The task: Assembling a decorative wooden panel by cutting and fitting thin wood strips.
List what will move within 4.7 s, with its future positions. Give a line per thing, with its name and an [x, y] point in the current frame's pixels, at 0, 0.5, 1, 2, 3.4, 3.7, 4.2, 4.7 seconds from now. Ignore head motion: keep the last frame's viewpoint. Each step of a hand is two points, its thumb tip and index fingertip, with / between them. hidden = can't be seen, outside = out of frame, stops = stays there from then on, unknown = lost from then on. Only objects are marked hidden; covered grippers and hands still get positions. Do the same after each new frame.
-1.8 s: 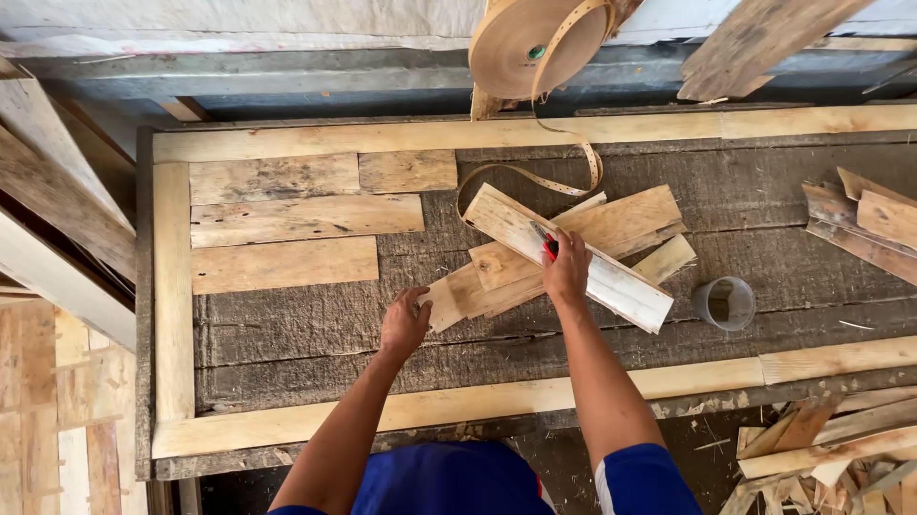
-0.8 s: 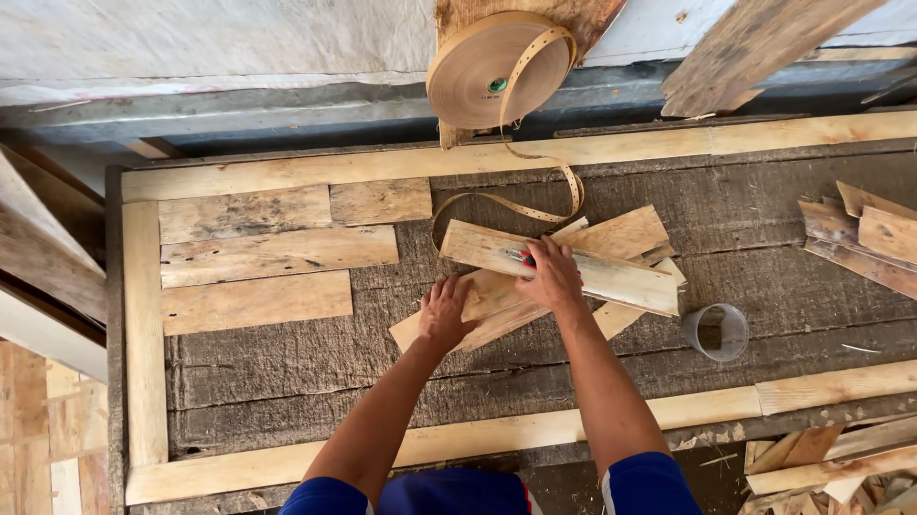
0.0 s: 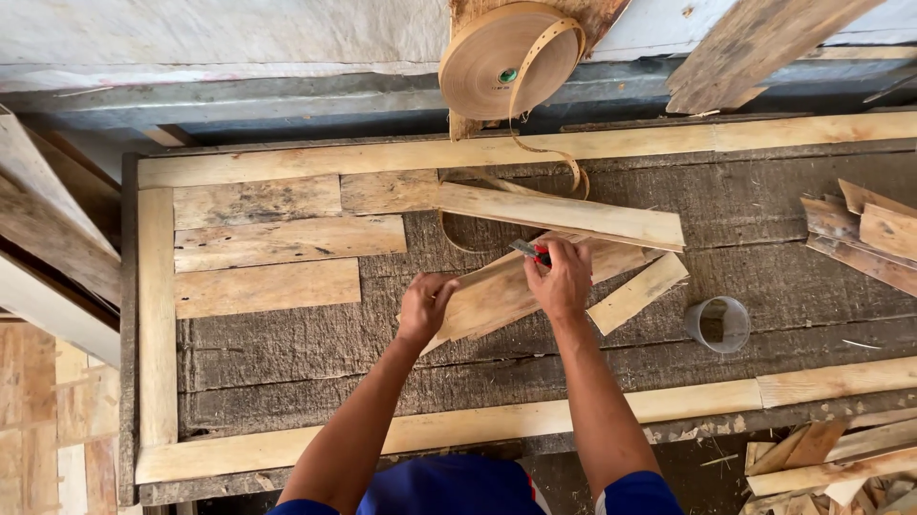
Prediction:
red utility knife: [536, 253] [498, 298] [427, 348] [330, 359] [334, 363] [336, 365] [336, 365] [330, 371]
dark-speckled wood strip: [530, 283] [500, 307] [433, 344] [313, 352] [300, 387] [299, 386] [300, 390] [295, 395]
left hand: [457, 282]/[456, 282] [394, 286]/[393, 311] [301, 313]/[323, 309] [269, 373]/[280, 326] [284, 420]/[269, 359] stops
right hand: [527, 257]/[541, 245] [490, 306]/[510, 266] [422, 375]/[424, 316] [331, 385]/[327, 323] [337, 371]/[335, 359] [343, 374]/[337, 359] [342, 376]/[337, 363] [332, 378]/[332, 366]

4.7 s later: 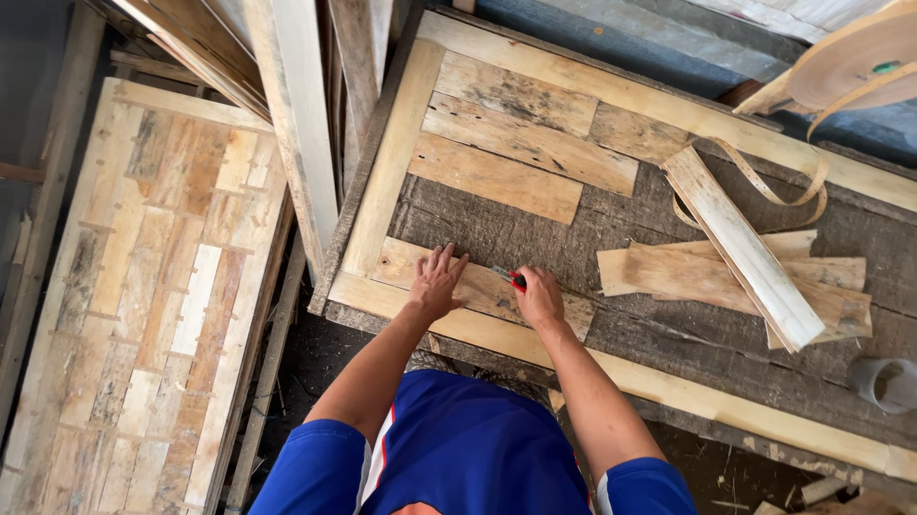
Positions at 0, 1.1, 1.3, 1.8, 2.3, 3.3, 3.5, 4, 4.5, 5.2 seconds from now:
red utility knife: [516, 280] [516, 280] [515, 280] [517, 279] [541, 285] [718, 262] [724, 255] [728, 259] [716, 266] [735, 238]
dark-speckled wood strip: [481, 289] [482, 291] [482, 291] [482, 292] [473, 292] [456, 291] stops
reddish-tan wood strip: [735, 283] [735, 283] [735, 283] [735, 283] [735, 283] [723, 283] [730, 281] [745, 283] [723, 275] [752, 270]
left hand: [462, 306]/[465, 253] [462, 309]/[465, 255] [463, 309]/[465, 255] [465, 306]/[465, 258] [484, 280]/[477, 253] [615, 273]/[603, 259] [624, 267]/[610, 245] [637, 253]/[622, 248] [588, 224]/[593, 215] [585, 221]/[576, 206]
right hand: [515, 287]/[519, 276] [514, 288]/[522, 279] [514, 289]/[520, 280] [517, 288]/[523, 279] [538, 294]/[541, 280] [703, 268]/[736, 252] [711, 266]/[745, 243] [721, 268]/[746, 244] [701, 271]/[729, 250] [714, 246]/[764, 216]

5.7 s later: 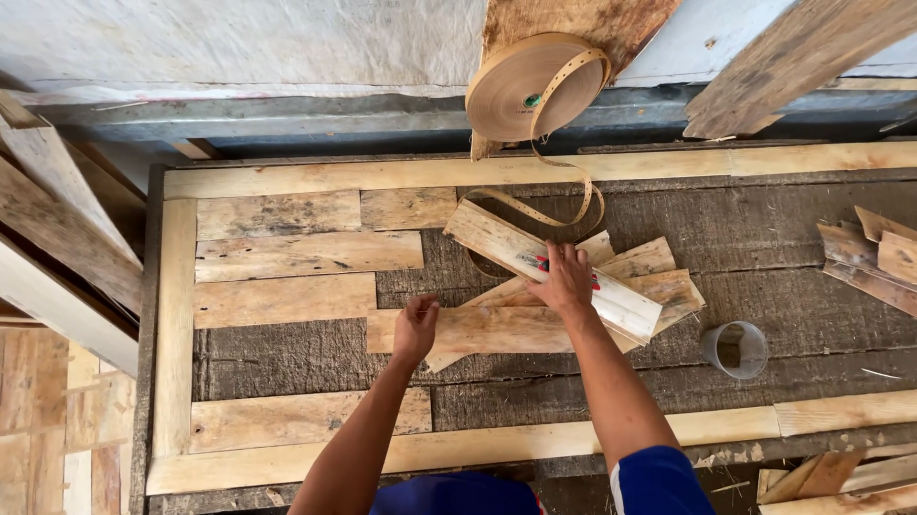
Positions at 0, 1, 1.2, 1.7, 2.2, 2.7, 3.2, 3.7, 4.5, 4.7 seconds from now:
red utility knife: [542, 263] [506, 298] [509, 302] [507, 292] [463, 341] [413, 345] [330, 382] [314, 384] [318, 377] [319, 376]
pale whitish wood strip: [553, 270] [509, 318] [511, 320] [528, 309] [514, 290] stops
light tan wood strip: hidden [483, 314] [485, 320] [492, 323] [446, 337] [383, 346] [311, 367] [291, 381] [297, 377] [298, 377]
left hand: [436, 304]/[435, 299] [449, 303]/[455, 309] [440, 301]/[452, 309] [429, 315]/[436, 326] [375, 329]/[386, 333] [333, 349]/[342, 351] [268, 372]/[278, 376] [254, 409]/[226, 386] [264, 421]/[245, 385] [266, 421]/[247, 385]
right hand: [527, 289]/[551, 241] [492, 344]/[509, 290] [493, 339]/[510, 294] [508, 304]/[509, 294] [448, 368]/[455, 332] [419, 351]/[410, 330] [329, 408]/[328, 345] [320, 408]/[310, 348] [323, 403]/[311, 346] [325, 402]/[312, 346]

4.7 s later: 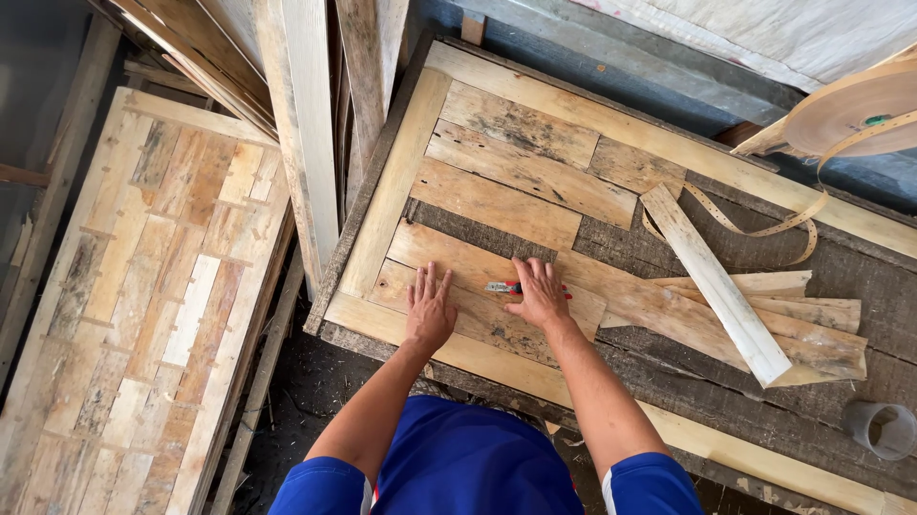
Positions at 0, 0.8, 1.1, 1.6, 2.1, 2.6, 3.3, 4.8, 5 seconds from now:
red utility knife: [512, 288] [544, 283] [613, 293] [622, 307] [624, 307] [625, 311] [627, 304] [600, 315] [599, 315]
reddish-tan wood strip: [661, 306] [661, 306] [664, 310] [650, 310] [656, 313] [655, 316] [655, 313] [703, 309] [703, 309]
left hand: [451, 307]/[447, 267] [457, 310]/[452, 269] [485, 308]/[476, 272] [496, 313]/[479, 274] [566, 337]/[565, 283] [600, 350]/[604, 297] [598, 348]/[607, 297] [494, 315]/[493, 263] [491, 308]/[491, 260]
right hand: [507, 313]/[518, 258] [531, 290]/[551, 254] [610, 303]/[627, 265] [616, 335]/[633, 270] [619, 335]/[635, 273] [620, 335]/[635, 276] [621, 335]/[644, 284] [596, 317]/[603, 308] [594, 312]/[602, 306]

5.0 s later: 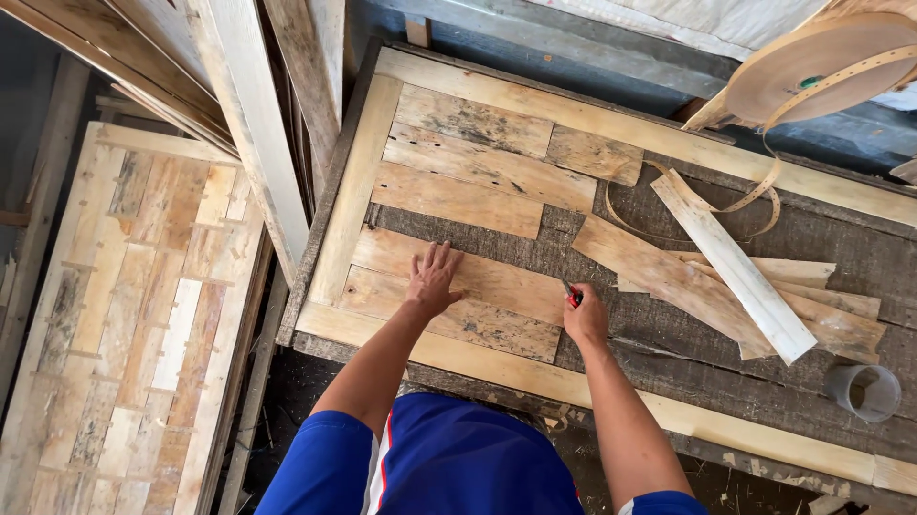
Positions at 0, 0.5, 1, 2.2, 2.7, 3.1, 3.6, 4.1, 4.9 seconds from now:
left hand: [463, 298]/[460, 250] [463, 296]/[461, 250] [464, 296]/[461, 253] [465, 294]/[463, 252] [467, 343]/[472, 273] stops
right hand: [567, 294]/[574, 287] [564, 291]/[573, 287] [565, 292]/[577, 287] [567, 295]/[578, 291] [566, 294]/[576, 290] [563, 294]/[574, 289] [573, 301]/[581, 295] [559, 315]/[577, 299] [559, 317]/[580, 300]

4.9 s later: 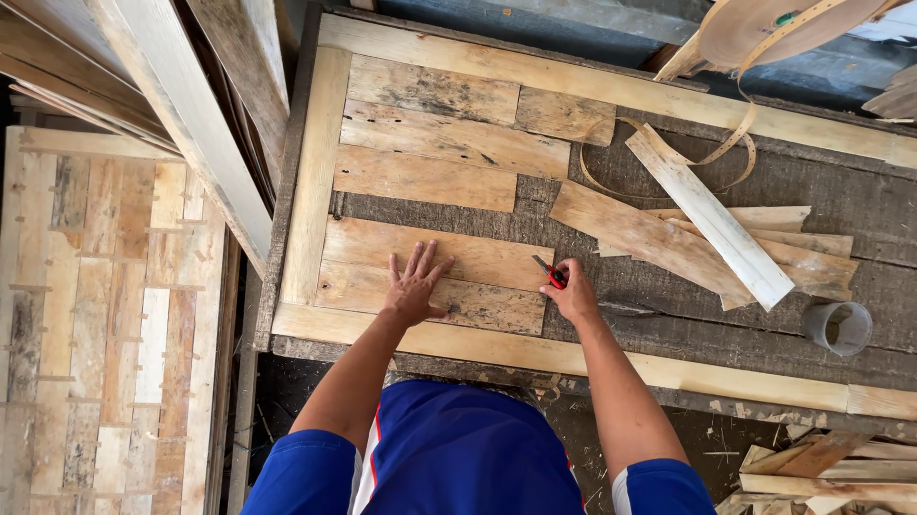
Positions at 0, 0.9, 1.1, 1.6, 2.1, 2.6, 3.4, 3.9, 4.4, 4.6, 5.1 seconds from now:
red utility knife: [555, 276] [557, 275] [557, 274] [566, 266] [566, 247] [529, 219] [514, 221] [517, 225] [515, 223] [516, 223] [495, 165]
left hand: [448, 323]/[451, 256] [446, 318]/[451, 258] [447, 316]/[450, 258] [454, 296]/[446, 255] [441, 270]/[443, 256] [428, 246]/[424, 233] [400, 216]/[380, 189] [404, 218]/[382, 188] [404, 221]/[381, 187] [404, 220]/[381, 186] [430, 199]/[416, 160]
right hand: [539, 289]/[559, 269] [542, 286]/[560, 266] [542, 285]/[560, 265] [552, 268]/[562, 266] [555, 250]/[561, 247] [516, 220]/[530, 212] [503, 231]/[519, 210] [506, 231]/[517, 216] [506, 230]/[517, 213] [506, 229]/[518, 213] [496, 185]/[503, 153]

